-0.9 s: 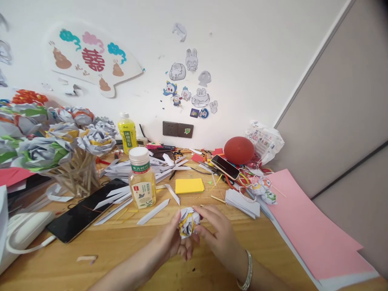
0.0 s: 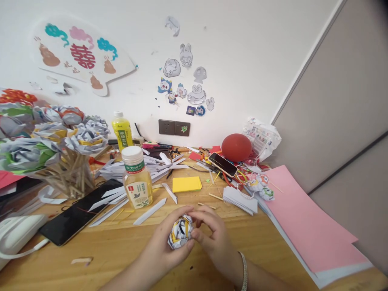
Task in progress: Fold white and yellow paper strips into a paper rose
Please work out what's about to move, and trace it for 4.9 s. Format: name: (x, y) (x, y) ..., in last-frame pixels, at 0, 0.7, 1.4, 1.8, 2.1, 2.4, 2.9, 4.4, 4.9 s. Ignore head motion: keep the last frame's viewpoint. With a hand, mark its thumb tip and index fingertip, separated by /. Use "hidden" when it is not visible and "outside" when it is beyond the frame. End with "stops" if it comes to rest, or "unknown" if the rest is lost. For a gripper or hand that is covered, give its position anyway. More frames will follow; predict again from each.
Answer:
white and yellow paper rose: (181, 232) (178, 236) (176, 238) (163, 220) (168, 226) (174, 230) (177, 227) (181, 232) (181, 232)
short wooden stick: (216, 197) (216, 197) (216, 197) (216, 197) (216, 197) (216, 197) (194, 213) hidden hidden
left hand: (191, 238)/(191, 210) (192, 238)/(192, 223) (192, 238)/(189, 227) (177, 217)/(175, 215) (179, 225)/(179, 222) (182, 231)/(192, 210) (185, 229)/(184, 196) (182, 229)/(191, 207) (181, 229)/(191, 206)
right hand: (192, 234)/(185, 217) (194, 238)/(188, 228) (194, 232)/(189, 229) (211, 202)/(209, 203) (214, 199)/(212, 197) (216, 194)/(214, 198) (196, 216)/(191, 215) (191, 222)/(184, 224) (191, 224)/(185, 228)

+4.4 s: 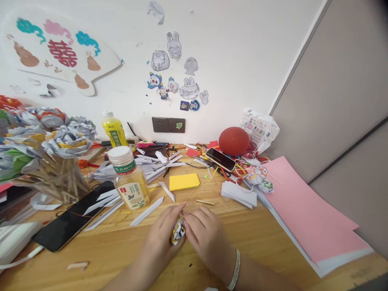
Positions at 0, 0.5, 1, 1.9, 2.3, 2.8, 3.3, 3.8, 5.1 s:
short wooden stick: hidden hidden hidden hidden hidden (194, 226) (197, 226) (191, 214) (187, 223)
left hand: (179, 227)/(187, 206) (179, 227)/(187, 205) (179, 229)/(186, 205) (178, 230)/(185, 206) (177, 228)/(186, 207) (178, 228)/(185, 206) (179, 225)/(185, 202) (183, 230)/(182, 215) (179, 243)/(186, 204)
right hand: (187, 221)/(181, 223) (187, 222)/(181, 227) (190, 223)/(180, 224) (188, 227)/(180, 226) (186, 228)/(178, 226) (186, 223)/(180, 225) (187, 223)/(178, 221) (194, 215)/(187, 211) (189, 228)/(185, 224)

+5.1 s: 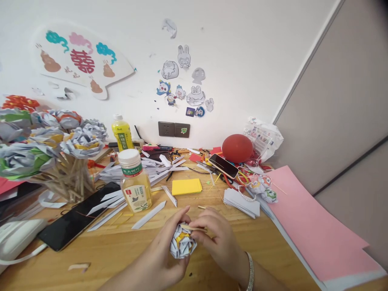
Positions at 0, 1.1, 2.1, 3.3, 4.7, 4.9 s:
white and yellow paper rose: (183, 242) (183, 248) stops
short wooden stick: (193, 229) (191, 235) (189, 236) (188, 231) hidden hidden
left hand: (181, 250)/(190, 210) (172, 265)/(192, 217) (172, 270)/(194, 221) (174, 262)/(190, 216) (177, 263)/(191, 216) (178, 263)/(191, 216)
right hand: (192, 234)/(187, 230) (195, 240)/(188, 238) (195, 241)/(187, 238) (198, 240)/(185, 234) (198, 239)/(185, 237) (198, 235)/(185, 237)

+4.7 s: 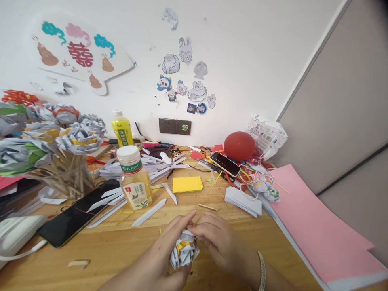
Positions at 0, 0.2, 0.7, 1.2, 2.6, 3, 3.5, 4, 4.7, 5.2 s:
white and yellow paper rose: (184, 250) (185, 249) (181, 240) (184, 242) (183, 242) (183, 241) (184, 243) (182, 238) (192, 244) (191, 245)
short wooden stick: hidden hidden (200, 220) (194, 224) (191, 222) (191, 220) (191, 220) (209, 215) (197, 224) (201, 226)
left hand: (177, 262)/(192, 215) (178, 262)/(192, 215) (183, 246)/(189, 214) (183, 246)/(191, 210) (186, 252)/(188, 209) (185, 250)/(187, 206) (186, 250)/(189, 205) (190, 253)/(186, 216) (186, 271)/(198, 225) (182, 235)/(200, 224)
right hand: (199, 238)/(185, 236) (199, 234)/(186, 236) (206, 226)/(198, 219) (198, 231)/(194, 227) (202, 237)/(189, 228) (202, 238)/(191, 221) (202, 238)/(191, 221) (218, 226)/(212, 209) (208, 225)/(197, 222) (201, 231)/(199, 230)

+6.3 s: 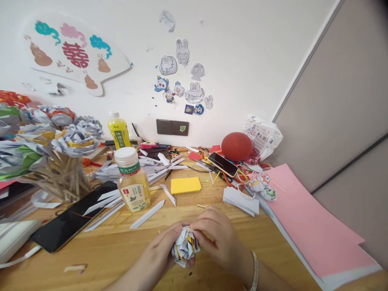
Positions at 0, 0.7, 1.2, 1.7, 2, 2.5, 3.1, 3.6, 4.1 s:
white and yellow paper rose: (185, 246) (184, 246) (185, 248) (184, 246) (184, 247) (183, 249) (183, 254) (182, 263) (183, 266)
short wooden stick: (191, 230) (191, 227) (192, 226) (190, 226) (189, 228) (187, 227) (193, 235) (187, 248) (186, 246)
left hand: (184, 225)/(194, 236) (183, 226)/(195, 232) (183, 231)/(191, 234) (183, 225)/(191, 223) (182, 224)/(187, 232) (182, 225)/(188, 232) (187, 227)/(197, 236) (189, 233)/(194, 250) (189, 233)/(194, 253)
right hand: (196, 231)/(189, 232) (196, 236)/(185, 233) (198, 239)/(186, 232) (199, 235)/(187, 230) (200, 237)/(187, 231) (197, 237)/(185, 231) (198, 237)/(192, 235) (193, 253)/(186, 248) (192, 253)/(186, 253)

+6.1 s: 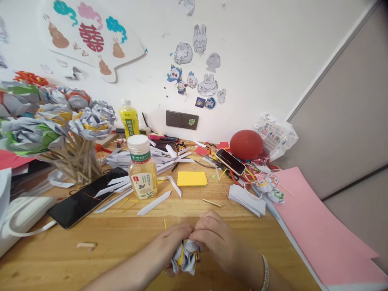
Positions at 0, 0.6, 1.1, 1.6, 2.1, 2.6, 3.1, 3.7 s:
white and yellow paper rose: (186, 255) (187, 253) (186, 248) (186, 255) (182, 215) (187, 219) stops
short wooden stick: hidden (192, 235) (193, 233) (189, 240) (213, 202) (198, 230) (205, 223) (213, 216)
left hand: (189, 232)/(197, 238) (193, 225)/(201, 247) (197, 220)/(200, 242) (196, 231)/(202, 248) (177, 212)/(185, 199) (182, 222)/(183, 210) (182, 215)/(191, 198) (186, 218)/(195, 201)
right hand: (200, 243)/(189, 245) (204, 237)/(193, 236) (204, 239)/(194, 235) (199, 244)/(190, 242) (224, 208)/(218, 208) (204, 234)/(195, 226) (210, 229)/(196, 228) (198, 229)/(199, 208)

